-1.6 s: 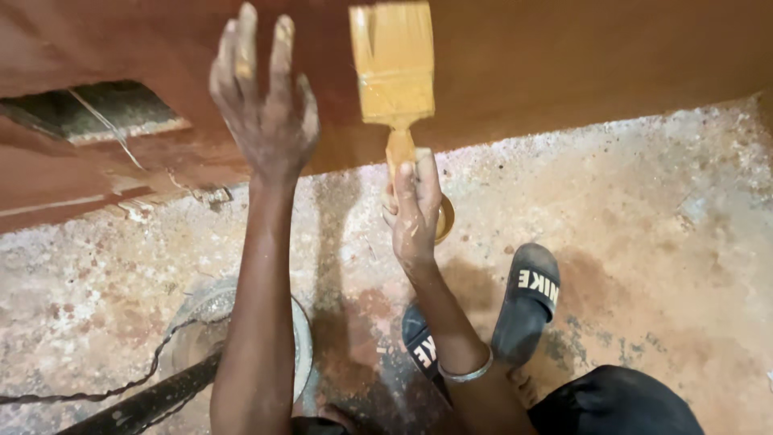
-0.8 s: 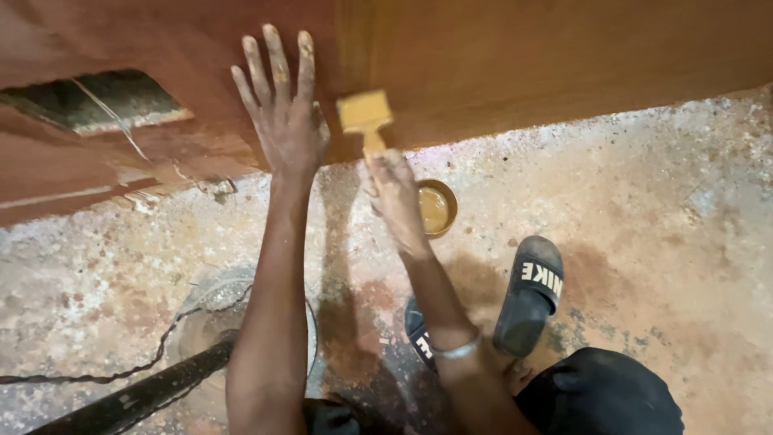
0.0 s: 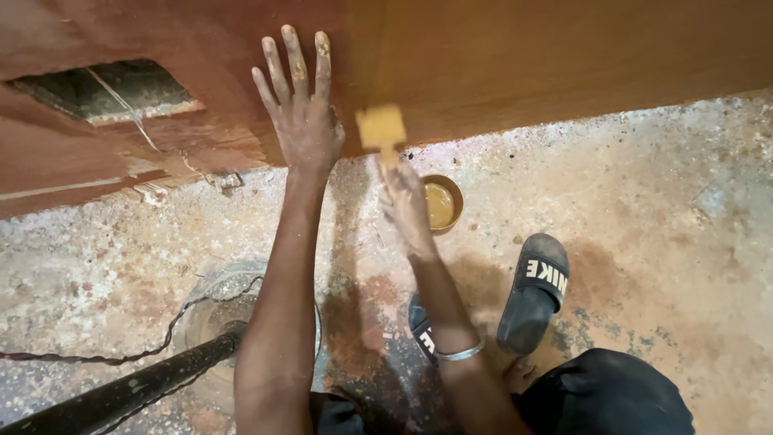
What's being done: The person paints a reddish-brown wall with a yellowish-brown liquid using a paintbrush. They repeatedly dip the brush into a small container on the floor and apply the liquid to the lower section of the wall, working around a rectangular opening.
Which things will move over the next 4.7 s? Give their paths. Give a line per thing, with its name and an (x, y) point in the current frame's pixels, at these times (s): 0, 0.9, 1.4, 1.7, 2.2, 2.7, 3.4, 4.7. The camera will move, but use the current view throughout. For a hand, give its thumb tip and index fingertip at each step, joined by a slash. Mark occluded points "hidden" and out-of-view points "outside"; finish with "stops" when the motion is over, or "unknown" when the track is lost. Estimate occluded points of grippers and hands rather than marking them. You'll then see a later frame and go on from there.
wide paint-covered paintbrush: (385, 140) (413, 72) (383, 153) (439, 51) (380, 162) (385, 129) (411, 104) (423, 39)
left hand: (307, 103)/(319, 35) (309, 103)/(326, 38) (324, 102)/(322, 43) (315, 104)/(320, 40) (309, 112)/(323, 43) (307, 124)/(329, 57) (331, 115)/(339, 59) (334, 55)/(314, 1)
right hand: (391, 167)/(388, 157) (425, 133)/(412, 124) (389, 175)/(388, 161) (452, 128)/(434, 115) (387, 183)/(386, 164) (396, 161)/(394, 146) (420, 146)/(420, 132) (439, 117)/(424, 123)

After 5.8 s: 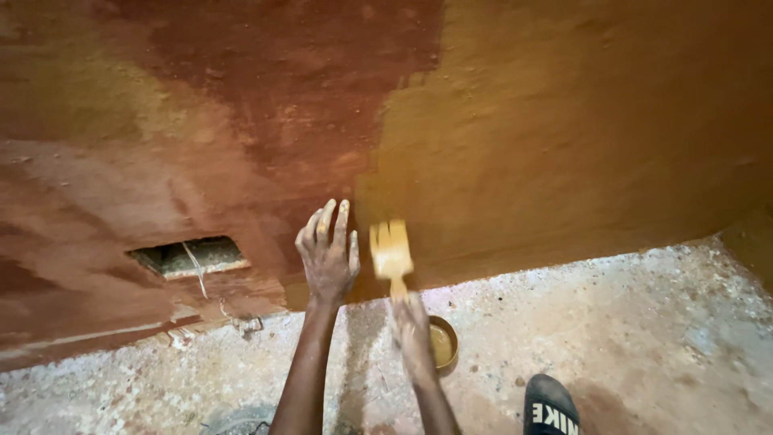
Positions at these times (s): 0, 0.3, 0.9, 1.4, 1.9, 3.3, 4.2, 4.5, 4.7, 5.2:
wide paint-covered paintbrush: (394, 266) (388, 281) (386, 301) (403, 235) (384, 253) (441, 339) (446, 333) (437, 342) (434, 344) (445, 337)
left hand: (353, 232)/(343, 202) (351, 233)/(343, 202) (349, 274)/(341, 238) (348, 296)/(340, 249) (345, 299)/(338, 251) (393, 339)/(387, 331) (395, 336)/(389, 326) (394, 336)/(389, 326) (395, 335)/(389, 325) (400, 336)/(390, 321)
right hand: (402, 302)/(405, 288) (389, 301)/(384, 298) (387, 319)/(389, 304) (411, 273)/(402, 267) (390, 287)/(383, 289) (446, 348)/(445, 327) (460, 330)/(459, 317) (453, 333)/(449, 330) (444, 347)/(442, 334) (466, 324)/(470, 327)

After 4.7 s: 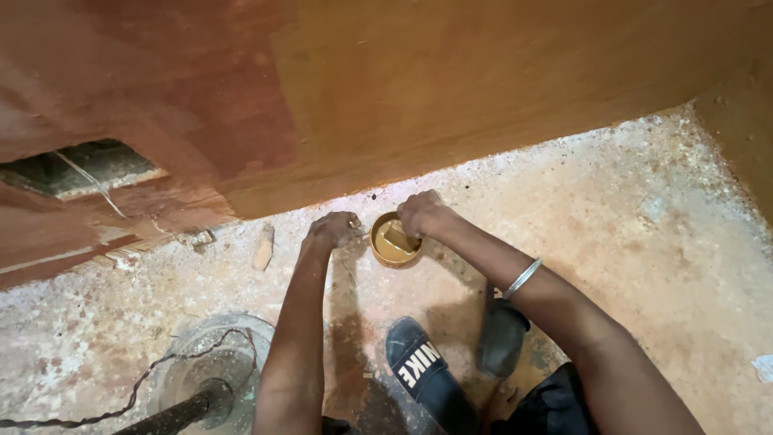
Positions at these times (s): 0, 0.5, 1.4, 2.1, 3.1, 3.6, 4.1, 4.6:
wide paint-covered paintbrush: (403, 237) (414, 229) (437, 222) (437, 223) (414, 249) (419, 253) (418, 255) (418, 248)
left hand: (362, 234)/(356, 224) (367, 233)/(356, 220) (376, 228)/(361, 209) (376, 230)/(358, 205) stops
right hand: (413, 238)/(411, 226) (435, 213)/(440, 216) (454, 198)/(458, 199) (453, 199)/(457, 196) (446, 271)/(430, 250) (458, 282)/(443, 261) (460, 282)/(437, 257) (461, 262)/(436, 240)

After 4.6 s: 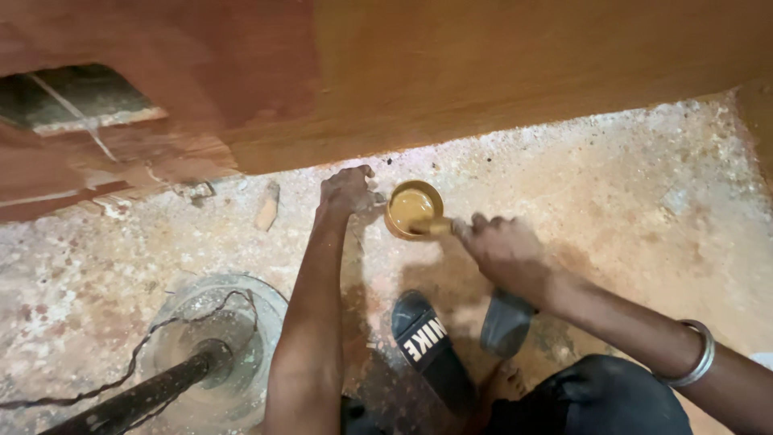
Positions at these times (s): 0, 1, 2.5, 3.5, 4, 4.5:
wide paint-covered paintbrush: (441, 226) (332, 141) (299, 160) (258, 178) (388, 157) (265, 178)
left hand: (373, 195)/(368, 172) (237, 159)/(224, 139) (186, 153)/(192, 141) (186, 148)/(182, 139) (183, 145)/(192, 140) (163, 152)/(168, 156)
right hand: (486, 244)/(460, 219) (355, 182)/(359, 163) (308, 210)/(312, 196) (281, 232)/(284, 210) (366, 201)/(388, 180) (285, 227)/(293, 206)

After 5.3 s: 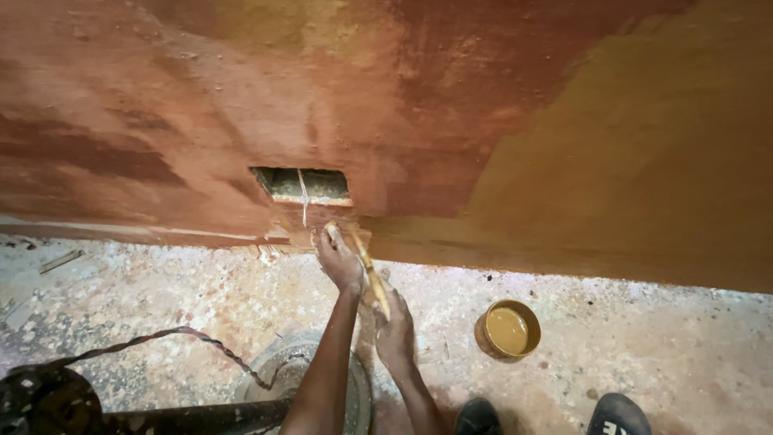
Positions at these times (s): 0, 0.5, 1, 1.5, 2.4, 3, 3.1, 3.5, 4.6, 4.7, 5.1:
wide paint-covered paintbrush: (367, 266) (495, 274) (397, 263) (429, 270) (402, 281) (478, 270) (420, 268) (449, 263) (502, 279) (456, 267) (447, 262)
left hand: (334, 229)/(334, 226) (346, 230)/(345, 227) (344, 233)/(344, 228) (353, 231)/(349, 225) (360, 234)/(355, 229) (367, 233)/(363, 228) (363, 234)/(358, 228) (366, 233)/(363, 227) (367, 232)/(362, 228) (365, 234)/(360, 228) (358, 232)/(353, 230)
right hand: (377, 308)/(381, 286) (465, 305)/(481, 291) (401, 307)/(415, 291) (419, 304)/(436, 288) (407, 318)/(417, 297) (458, 303)/(473, 296) (417, 309)/(432, 291) (441, 305)/(453, 291) (469, 305)/(496, 297) (437, 305)/(461, 293) (436, 296)/(463, 281)

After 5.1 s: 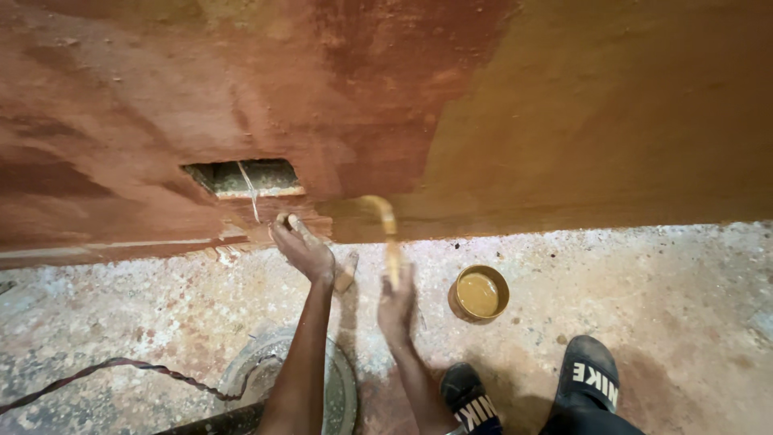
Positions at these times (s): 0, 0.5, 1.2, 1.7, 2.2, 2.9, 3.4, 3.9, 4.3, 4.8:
wide paint-covered paintbrush: (390, 234) (361, 247) (455, 241) (392, 238) (358, 266) (373, 259) (481, 248) (497, 289) (483, 299) (503, 303)
left hand: (294, 219)/(289, 217) (291, 222)/(289, 219) (303, 217)/(300, 211) (299, 218)/(297, 213) (305, 219)/(297, 219) (310, 215)/(299, 217) (378, 215)/(376, 225) (455, 278)/(451, 270) (456, 287)/(445, 276) (459, 287)/(445, 280)
right hand: (384, 269)/(408, 250) (367, 288)/(377, 265) (428, 270)/(446, 261) (393, 286)/(412, 267) (371, 301)/(373, 277) (386, 296)/(393, 275) (501, 243)/(496, 229) (505, 280)/(496, 275) (492, 292)/(482, 287) (528, 321)/(515, 304)

